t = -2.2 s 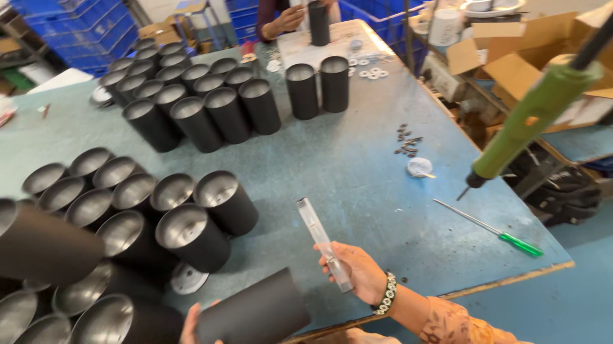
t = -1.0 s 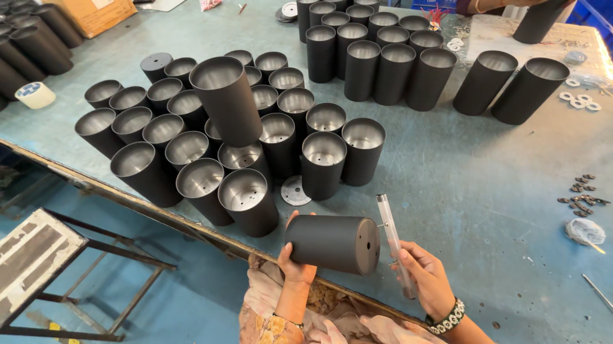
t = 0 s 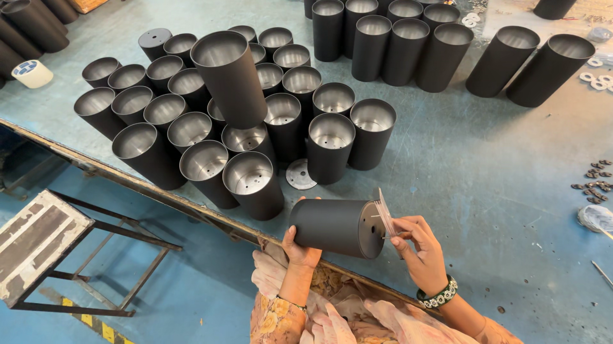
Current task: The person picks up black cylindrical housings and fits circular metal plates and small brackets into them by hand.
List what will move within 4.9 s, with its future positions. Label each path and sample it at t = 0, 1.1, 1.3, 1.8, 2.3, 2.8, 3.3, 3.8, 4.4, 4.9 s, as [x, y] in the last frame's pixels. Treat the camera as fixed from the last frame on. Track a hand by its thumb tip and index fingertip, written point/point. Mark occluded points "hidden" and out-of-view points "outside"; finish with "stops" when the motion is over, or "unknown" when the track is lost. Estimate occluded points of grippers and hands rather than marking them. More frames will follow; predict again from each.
black cylindrical housing: [335, 227] [338, 230] [338, 231] [339, 231] [365, 250] [340, 257] [355, 264] [336, 260] [338, 262] [332, 253]
metal bar tool with two pins: [388, 220] [390, 223] [387, 223] [384, 228] [417, 236] [400, 254] [399, 248] [393, 258] [390, 258] [386, 248]
round metal plate with holes: [372, 229] [378, 233] [377, 234] [381, 235] hidden hidden hidden hidden hidden [373, 245]
left hand: [292, 228]/[305, 199] [296, 230]/[307, 202] [295, 230]/[307, 202] [300, 231]/[309, 202] [325, 250]/[323, 219] [299, 275]/[292, 230] [332, 285]/[309, 236] [299, 277]/[289, 234] [300, 277]/[289, 235] [291, 269]/[290, 235]
right hand: [393, 239]/[392, 223] [395, 243]/[394, 226] [393, 244]/[394, 225] [389, 246]/[390, 221] [422, 240]/[413, 222] [398, 259]/[400, 211] [409, 244]/[391, 238] [398, 265]/[394, 261] [393, 251]/[378, 235] [408, 253]/[396, 247]

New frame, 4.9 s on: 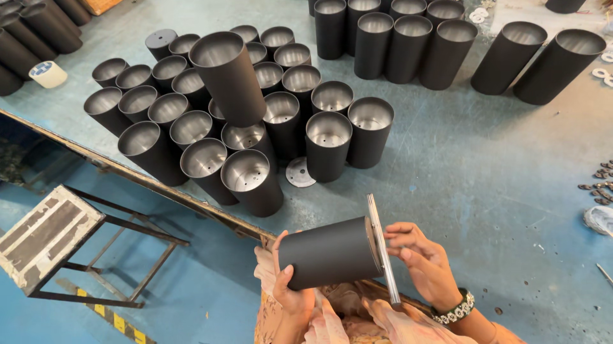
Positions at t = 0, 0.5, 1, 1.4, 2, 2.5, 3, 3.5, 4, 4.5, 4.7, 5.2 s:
black cylindrical housing: [329, 253] [338, 255] [333, 252] [345, 231] [347, 239] [380, 229] [437, 144] [480, 85] [480, 90] stops
metal bar tool with two pins: [383, 248] [387, 242] [405, 232] [429, 230] stops
black cylindrical housing: [369, 132] [369, 132] [369, 132] [369, 132] [369, 132] [369, 132] [369, 132] [369, 132] [369, 132] [368, 144] [381, 155] [347, 191]
round metal plate with holes: [372, 246] [381, 249] [381, 236] [381, 227] stops
left hand: [289, 268]/[289, 235] [298, 270]/[292, 235] [296, 265]/[289, 234] [333, 245]/[308, 209] [347, 264]/[323, 217] [336, 221]/[320, 191] [335, 222]/[332, 213] [336, 226]/[335, 222] [338, 227]/[337, 224] [335, 235]/[334, 232] [336, 233]/[335, 230] [335, 237]/[310, 212]
right hand: [405, 254]/[394, 247] [392, 260]/[387, 239] [407, 240]/[405, 238] [433, 234]/[429, 230] [385, 256]/[393, 222] [381, 261]/[396, 244] [443, 128]/[470, 114] [475, 78]/[498, 81] [412, 106]/[419, 81] [384, 156]/[395, 146] [404, 178]/[412, 167] [376, 210]/[375, 197]

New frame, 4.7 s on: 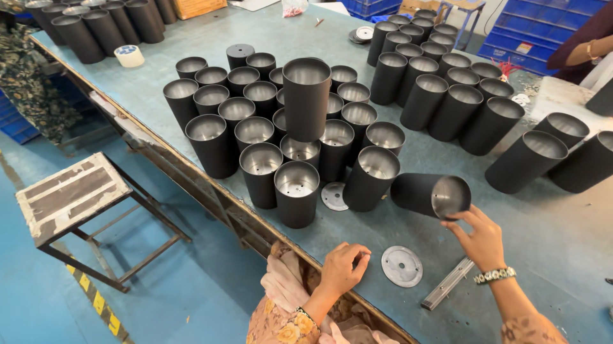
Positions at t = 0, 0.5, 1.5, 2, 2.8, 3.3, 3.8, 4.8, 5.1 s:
metal bar tool with two pins: [448, 282] [448, 282] [448, 282] [436, 264] [396, 263] [394, 258] [397, 263] [411, 263] [408, 263]
black cylindrical housing: [430, 195] [395, 217] [351, 255] [337, 275] [343, 293] [347, 295] [349, 295] [359, 284] [359, 284]
round black plate with holes: hidden hidden hidden [350, 266] [376, 294] [383, 297] hidden hidden hidden
left hand: [367, 256]/[366, 254] [369, 259]/[349, 230] [341, 278]/[309, 242] [294, 279]/[319, 271] [302, 300]/[306, 275] [309, 305]/[307, 268] [315, 314]/[305, 275] [320, 289]/[317, 254] [320, 285]/[318, 255]
right hand: [443, 223]/[452, 215] [414, 244]/[416, 232] [450, 306]/[441, 283] [444, 270]/[435, 259] [404, 274]/[397, 256] [396, 277]/[391, 256] [397, 277]/[391, 256] [422, 278]/[415, 256] [420, 271]/[420, 273]

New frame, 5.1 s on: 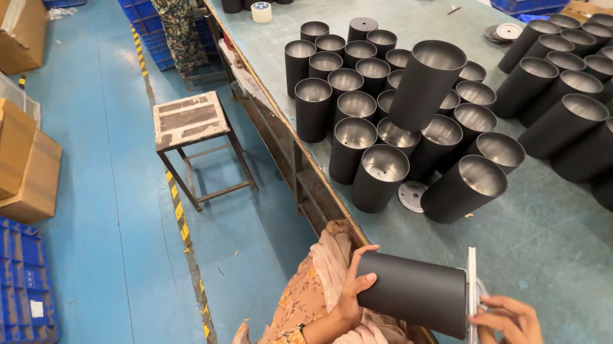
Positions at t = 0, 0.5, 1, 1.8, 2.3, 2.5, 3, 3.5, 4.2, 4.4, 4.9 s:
metal bar tool with two pins: [471, 296] [473, 304] [477, 310] [492, 318] [501, 311] [493, 304] [564, 312] stops
black cylindrical housing: [412, 292] [417, 299] [425, 290] [435, 293] [430, 276] [418, 271] [397, 267] [458, 252] [487, 254] [578, 236] outside
left hand: [371, 276]/[376, 249] [376, 286]/[379, 252] [379, 280]/[379, 247] [394, 291]/[390, 245] [392, 264]/[384, 241] [382, 262]/[373, 240] [366, 262]/[355, 238] [459, 294]/[468, 232] [418, 265]/[416, 241] [424, 285]/[428, 257] [423, 286]/[427, 261]
right hand: [480, 311]/[481, 313] [475, 316]/[473, 291] [484, 326]/[476, 317] [484, 323]/[476, 309] [506, 316]/[498, 298] [493, 310]/[487, 292] [503, 308]/[517, 289] [456, 294]/[483, 268] [490, 275]/[511, 281] [554, 251]/[589, 264] [582, 204]/outside

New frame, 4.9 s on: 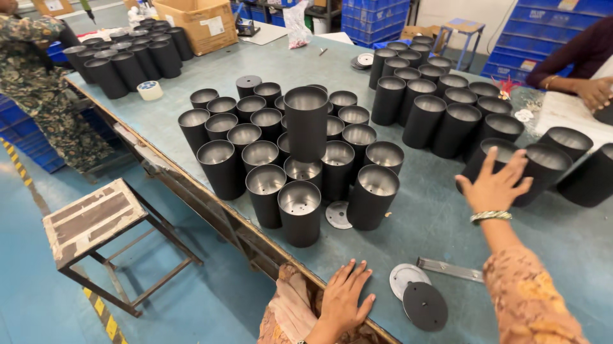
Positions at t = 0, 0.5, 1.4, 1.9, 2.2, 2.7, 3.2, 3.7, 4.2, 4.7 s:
metal bar tool with two pins: [453, 270] [453, 270] [453, 270] [453, 270] [453, 270] [453, 270] [448, 284] [447, 261] [384, 273] [403, 271]
black cylindrical housing: [306, 123] [306, 123] [407, 162] [369, 251] [353, 251] [364, 248] [362, 254] [314, 272] [321, 296] [339, 299]
round black plate with holes: hidden hidden hidden hidden hidden hidden hidden hidden [350, 283] [370, 290]
left hand: [372, 295]/[367, 270] [370, 297]/[368, 272] [346, 304]/[341, 276] outside [243, 332]/[237, 325] [393, 272]/[381, 231] [386, 285]/[383, 234] [299, 281]/[273, 251] [274, 303]/[292, 275] [294, 300]/[311, 281]
right hand: [457, 177]/[494, 151] [336, 144]/[346, 108] [440, 181]/[458, 176] [386, 264]/[397, 253] [376, 265]/[385, 234] [468, 284]/[472, 261] [476, 283]/[480, 279] [452, 272]/[442, 261] [389, 284]/[379, 266] [397, 283]/[384, 270]

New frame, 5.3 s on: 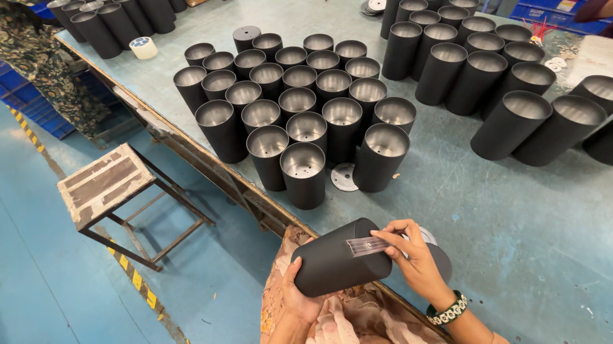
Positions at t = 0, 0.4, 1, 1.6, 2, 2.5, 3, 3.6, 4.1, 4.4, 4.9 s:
metal bar tool with two pins: [374, 245] [404, 253] [412, 272] [420, 292] [418, 294] [422, 275] [446, 257] [458, 260] [473, 240] [512, 234] [580, 219]
black cylindrical housing: [340, 258] [349, 268] [383, 259] [353, 290] [362, 309] [359, 285] [357, 276] [368, 275] [378, 269] [390, 266] [394, 242]
round black plate with holes: [374, 248] hidden hidden hidden hidden [393, 274] [403, 269] [415, 270] [424, 266] [438, 262] hidden
left hand: [297, 260]/[313, 243] [333, 234]/[351, 222] [424, 226]/[445, 225] [325, 248]/[345, 239] [328, 279]/[355, 266] [313, 280]/[343, 265] [316, 283]/[318, 248] [336, 283]/[327, 247] [343, 273]/[337, 241] [350, 266]/[348, 240] [381, 260]/[356, 220]
right hand: [384, 250]/[374, 233] [398, 271]/[386, 251] [404, 279]/[396, 268] [408, 315]/[392, 291] outside/[380, 335] [410, 317]/[387, 278] [416, 284]/[407, 253] [427, 265]/[417, 246] [430, 275]/[429, 246] [449, 273]/[451, 245] [475, 261]/[484, 235]

